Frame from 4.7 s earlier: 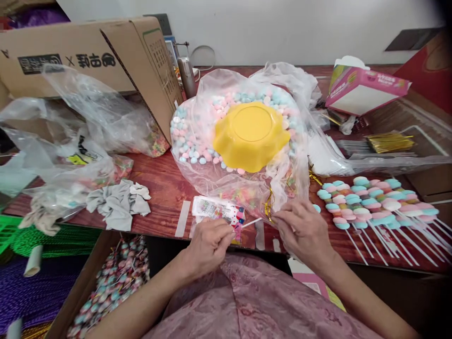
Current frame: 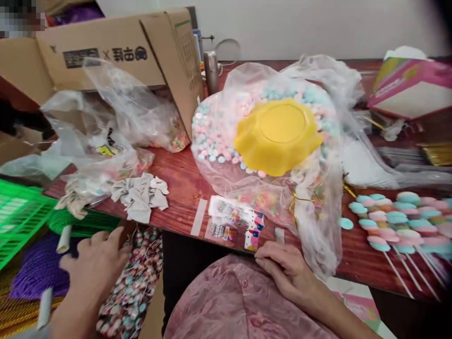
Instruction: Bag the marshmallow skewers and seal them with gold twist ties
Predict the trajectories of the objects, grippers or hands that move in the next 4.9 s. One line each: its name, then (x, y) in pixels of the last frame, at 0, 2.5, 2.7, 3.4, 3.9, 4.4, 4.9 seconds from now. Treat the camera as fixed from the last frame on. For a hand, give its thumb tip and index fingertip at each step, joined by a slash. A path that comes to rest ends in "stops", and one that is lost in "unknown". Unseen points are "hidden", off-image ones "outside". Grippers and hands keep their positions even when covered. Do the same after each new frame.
marshmallow skewer with blue ends: hidden hidden hidden hidden (283, 228) (283, 231) (282, 241)
printed clear candy sleeve: (237, 213) (233, 214) (238, 216) (231, 217) (231, 216) (233, 220) (238, 231)
left hand: (125, 235)/(127, 230) (235, 224)/(237, 222) (234, 228)/(234, 224) (236, 233)/(234, 235) (239, 228)/(238, 230) (240, 230)/(238, 235) (243, 234)/(237, 239)

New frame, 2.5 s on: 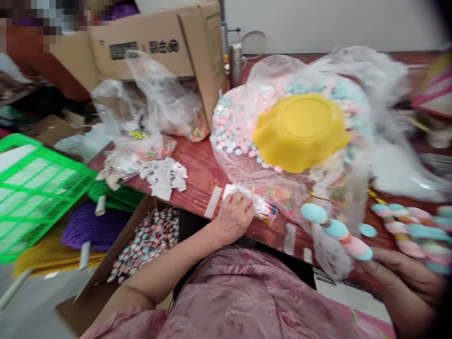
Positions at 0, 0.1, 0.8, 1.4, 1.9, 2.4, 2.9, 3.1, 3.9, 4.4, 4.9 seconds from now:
marshmallow skewer with blue ends: hidden hidden hidden (299, 225) (300, 225) (298, 234) (297, 242) (299, 237) (311, 240) (295, 244) (283, 237)
printed clear candy sleeve: (251, 202) (255, 204) (248, 205) (249, 203) (251, 207) (254, 217) (260, 229) (258, 227) (259, 224) (263, 233) (259, 228)
left hand: (251, 212)/(253, 211) (250, 215)/(249, 213) (251, 221)/(249, 223) (254, 216)/(254, 219) (256, 218)/(253, 223) (258, 223)/(251, 226) (260, 228)/(251, 231) (259, 228)/(251, 231) (257, 228)/(253, 230) (258, 229)/(251, 232) (261, 232)/(263, 218)

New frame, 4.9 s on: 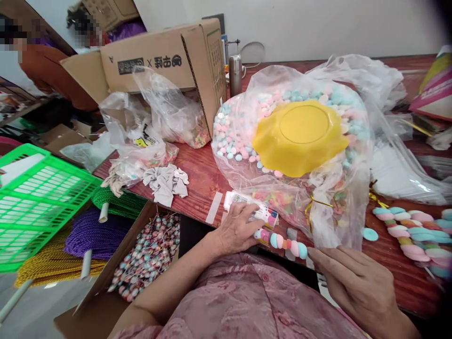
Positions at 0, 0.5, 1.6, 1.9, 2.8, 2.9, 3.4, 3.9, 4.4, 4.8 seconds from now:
marshmallow skewer with blue ends: (281, 243) (266, 238) (265, 221) (269, 264) (278, 235) (275, 227) (279, 245) (254, 245) (266, 237) (272, 239)
printed clear candy sleeve: (257, 234) (263, 237) (265, 219) (269, 261) (278, 235) (275, 227) (279, 245) (254, 245) (266, 237) (272, 239)
left hand: (260, 238)/(262, 223) (280, 247)/(268, 237) (264, 200)/(261, 207) (271, 210)/(270, 220) (282, 237)/(293, 232) (281, 227)/(288, 227) (290, 227)/(292, 239) (284, 232)/(274, 243) (271, 242)/(278, 245) (292, 220)/(284, 232)
right hand: (323, 259)/(306, 253) (283, 240)/(273, 245) (276, 217)/(278, 207) (280, 215)/(273, 218) (290, 241)/(277, 235) (290, 235)/(283, 228) (289, 230)/(285, 227) (287, 234)/(271, 228) (287, 237)/(295, 256) (328, 202)/(321, 204)

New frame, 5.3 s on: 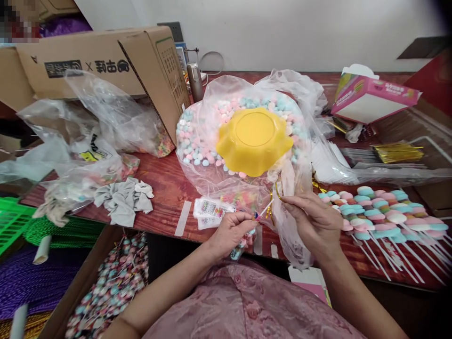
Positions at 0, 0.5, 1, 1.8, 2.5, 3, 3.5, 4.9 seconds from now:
marshmallow skewer with blue ends: (242, 242) (232, 247) (234, 239) (222, 273) (254, 211) (210, 233) hidden hidden
printed clear candy sleeve: (242, 242) (232, 247) (234, 239) (222, 273) (254, 211) (210, 233) hidden hidden
gold twist tie: (277, 193) (244, 217) (247, 219) (252, 262) hidden hidden hidden hidden
left hand: (260, 222)/(255, 229) (251, 226)/(252, 230) (250, 223)/(250, 235) (251, 299)/(244, 286) (257, 240)/(258, 243) (220, 243)/(226, 225) (184, 236)/(191, 226) (218, 218)/(222, 221)
right hand: (292, 205)/(286, 200) (256, 225)/(240, 220) (254, 228)/(256, 231) (263, 285)/(246, 283) (263, 211)/(264, 223) (216, 233)/(214, 247) (308, 216)/(300, 214) (314, 241)/(313, 232)

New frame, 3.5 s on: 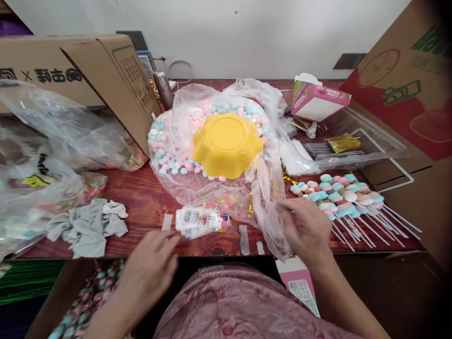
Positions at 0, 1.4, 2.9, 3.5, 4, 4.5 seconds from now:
marshmallow skewer with white-pink base: hidden (272, 210) (253, 233) (228, 238) (269, 193) (210, 210)
left hand: (167, 254)/(174, 241) (202, 227)/(208, 229) (202, 228)/(206, 229) (201, 231)/(208, 229) (208, 224)/(207, 232) (215, 230)/(213, 231)
right hand: (282, 211)/(276, 210) (291, 232)/(290, 224) (286, 240)/(274, 236) (241, 245)/(240, 261) (272, 225)/(271, 219) (225, 223)/(223, 225)

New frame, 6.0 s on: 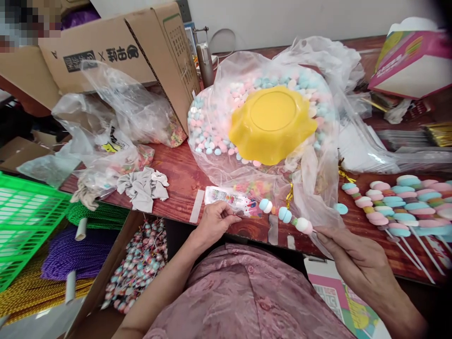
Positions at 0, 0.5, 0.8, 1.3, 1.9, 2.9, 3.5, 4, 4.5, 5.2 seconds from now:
marshmallow skewer with white-pink base: (285, 216) (283, 221) (279, 217) (273, 224) (276, 210) (297, 221) (293, 224) (287, 225) (284, 231) (264, 228)
printed clear candy sleeve: (237, 209) (236, 210) (236, 209) (235, 208) (239, 215) (246, 221) (243, 218) (245, 222) (245, 227) (243, 229)
left hand: (240, 218)/(230, 220) (240, 217)/(229, 219) (239, 218)/(230, 221) (238, 220)/(232, 223) (238, 225)/(234, 228) (248, 225)/(246, 220) (241, 218)/(243, 223) (241, 222)/(243, 226) (241, 225)/(244, 228) (239, 227)/(245, 231)
right hand: (322, 239)/(312, 230) (324, 242)/(311, 235) (326, 233)/(304, 228) (320, 225)/(302, 226) (319, 218)/(303, 215) (340, 234)/(330, 230) (329, 241)/(322, 235) (326, 238)/(317, 233) (329, 239)/(313, 237) (307, 228)/(289, 228)

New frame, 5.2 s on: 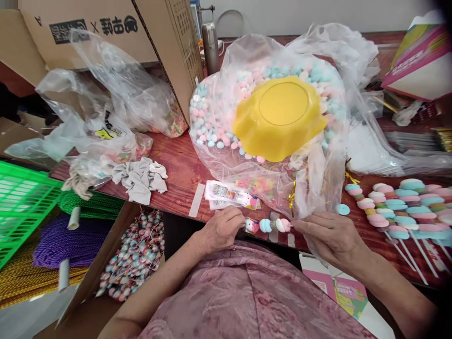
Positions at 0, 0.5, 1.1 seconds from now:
marshmallow skewer with white-pink base: (266, 226) (281, 221) (266, 222)
right hand: (311, 228)/(292, 227) (329, 227)/(307, 223) (309, 225)/(294, 224)

